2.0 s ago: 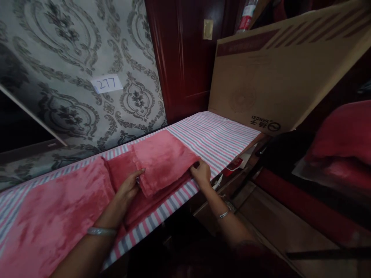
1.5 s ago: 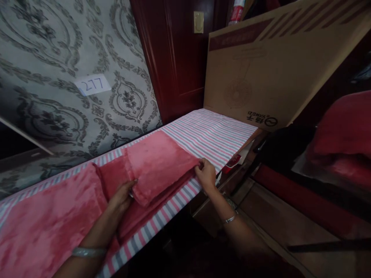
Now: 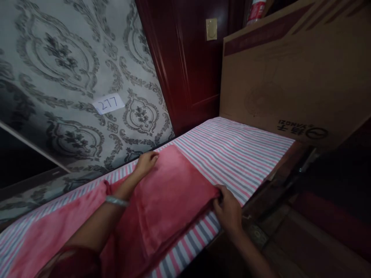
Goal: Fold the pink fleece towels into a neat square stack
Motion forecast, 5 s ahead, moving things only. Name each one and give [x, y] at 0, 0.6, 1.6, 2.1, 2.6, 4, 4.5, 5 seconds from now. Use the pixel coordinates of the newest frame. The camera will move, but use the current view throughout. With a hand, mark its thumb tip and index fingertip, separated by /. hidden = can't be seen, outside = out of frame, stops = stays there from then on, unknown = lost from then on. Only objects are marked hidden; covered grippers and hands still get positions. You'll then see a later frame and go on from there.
pink fleece towel: [123, 216] [132, 205] [119, 226] [112, 235] [116, 226] [113, 232] [118, 220] [125, 215]
left hand: [161, 158]/[160, 157] [171, 144]/[170, 147] [185, 229]/[182, 217] [177, 214]/[177, 218] [172, 212]/[173, 193] [169, 223]/[179, 215] [160, 159]/[162, 155] [163, 153]/[162, 154]
right hand: [216, 197]/[213, 187] [222, 200]/[215, 191] [216, 216]/[212, 207] [196, 217]/[199, 213] unknown

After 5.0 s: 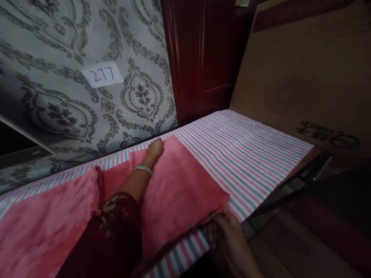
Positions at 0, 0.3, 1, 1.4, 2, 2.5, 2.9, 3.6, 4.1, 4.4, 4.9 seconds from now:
pink fleece towel: [116, 208] [112, 220] [105, 230] [115, 216] [112, 218] [116, 216] [109, 219] [111, 221] [114, 218] [116, 216] [119, 219]
left hand: [163, 141]/[162, 143] [155, 145]/[153, 148] unknown
right hand: [209, 208]/[210, 212] [209, 210]/[212, 211] [170, 238]/[177, 233] [167, 242]/[172, 235] [169, 244]/[172, 241] [166, 241]/[169, 246] [200, 204]/[195, 196] [184, 189]/[184, 172] [164, 156]/[166, 146] [165, 156]/[167, 147] [161, 172]/[159, 162]

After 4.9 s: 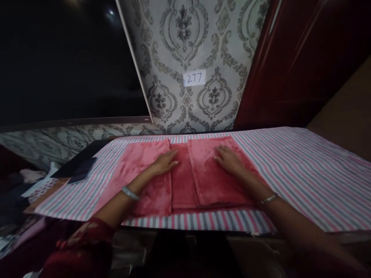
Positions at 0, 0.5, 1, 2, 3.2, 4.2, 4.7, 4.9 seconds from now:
left hand: [177, 161]/[178, 150] [159, 179]/[158, 166] [157, 160]/[160, 158] [176, 142]/[175, 141] [185, 143]/[181, 133] [205, 151]/[197, 141] [211, 172]/[205, 154] [209, 180]/[204, 159]
right hand: [214, 156]/[213, 149] [166, 187]/[165, 170] [159, 196]/[159, 177] [195, 192]/[190, 180] [190, 195]/[189, 182] [211, 145]/[216, 139] [223, 161]/[223, 150] unknown

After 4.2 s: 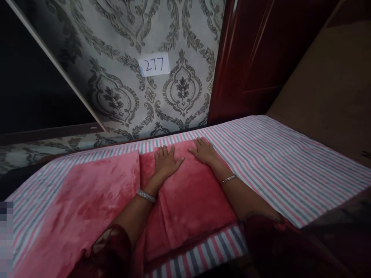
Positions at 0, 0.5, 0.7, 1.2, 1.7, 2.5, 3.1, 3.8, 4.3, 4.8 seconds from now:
pink fleece towel: [145, 197] [147, 193] [148, 193] [146, 200] [148, 202] [153, 204] [149, 206] [165, 196] [167, 196] [158, 198]
left hand: [183, 158]/[172, 147] [193, 187]/[183, 164] [192, 196]/[183, 170] [206, 228]/[200, 194] [155, 245]/[163, 219] [119, 276]/[125, 245] [95, 255]/[109, 226] [104, 176]/[100, 169] [104, 175]/[97, 168] [93, 199]/[94, 185]
right hand: [188, 149]/[193, 140] [204, 168]/[202, 155] unknown

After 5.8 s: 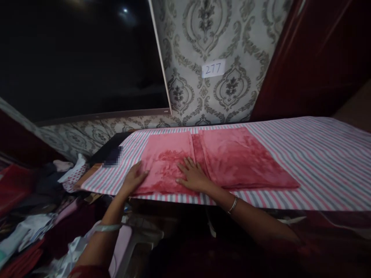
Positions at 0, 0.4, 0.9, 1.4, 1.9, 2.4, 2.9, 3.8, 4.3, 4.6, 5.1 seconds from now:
pink fleece towel: [200, 161] [200, 157] [204, 154] [239, 148] [238, 153] [238, 154] [239, 155] [221, 104] [211, 150] stops
left hand: [149, 170]/[143, 161] [146, 160]/[140, 152] unknown
right hand: [176, 181]/[178, 164] [146, 190]/[151, 158] [159, 163]/[157, 139] [268, 156]/[266, 146] [276, 161]/[274, 149] [283, 171]/[282, 158] [277, 172]/[284, 164] [282, 85]/[278, 61] [258, 177]/[247, 169] [260, 159]/[257, 160] [249, 152]/[252, 146]

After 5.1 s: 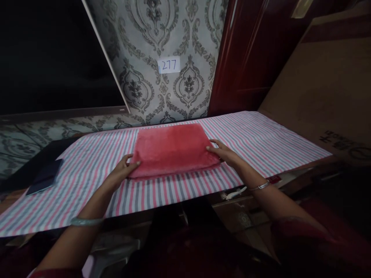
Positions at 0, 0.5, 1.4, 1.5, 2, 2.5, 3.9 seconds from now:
left hand: [141, 162]/[135, 156] [139, 164]/[134, 156] [140, 141]/[134, 132] [146, 136]/[139, 125] [170, 148]/[163, 138] [168, 145]/[162, 137] [176, 163]/[171, 150]
right hand: [206, 148]/[208, 141] [208, 152]/[210, 142] [200, 134]/[200, 125] [193, 130]/[195, 119] [177, 142]/[179, 133] [178, 140]/[180, 131] [180, 160]/[178, 149]

